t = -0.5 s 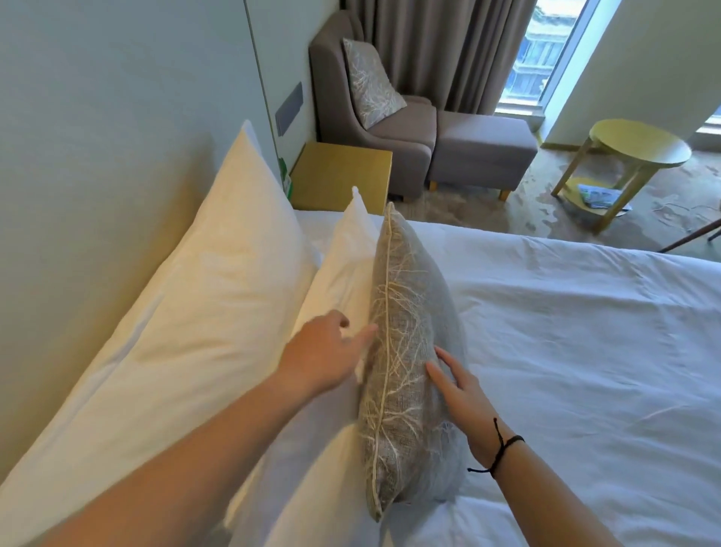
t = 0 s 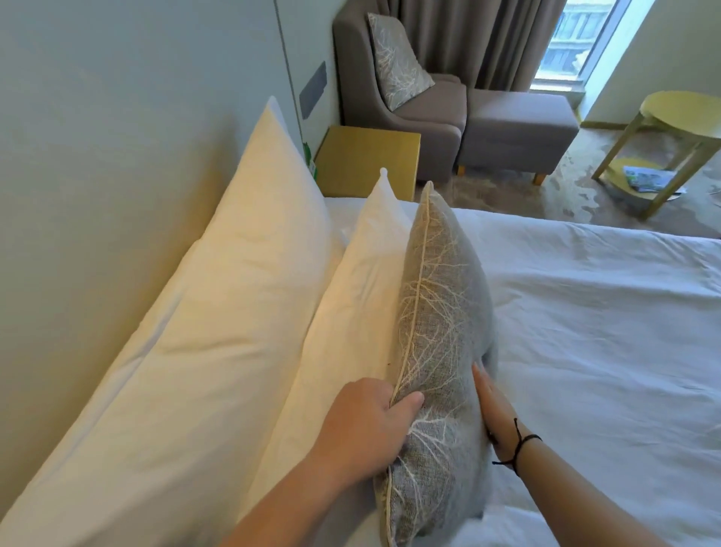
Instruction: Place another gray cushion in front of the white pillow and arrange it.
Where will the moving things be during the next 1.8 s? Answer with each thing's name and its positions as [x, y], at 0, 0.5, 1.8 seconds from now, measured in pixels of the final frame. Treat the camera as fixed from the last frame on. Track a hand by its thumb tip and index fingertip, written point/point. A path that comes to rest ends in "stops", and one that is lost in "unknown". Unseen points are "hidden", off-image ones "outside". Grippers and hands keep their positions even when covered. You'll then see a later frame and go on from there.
gray cushion with white branch pattern: [439, 367] [415, 338] [451, 389]
left hand: [420, 390]/[381, 419] [399, 345]/[366, 384] outside
right hand: [469, 356]/[466, 357] [448, 330]/[447, 353] [420, 483]/[452, 400]

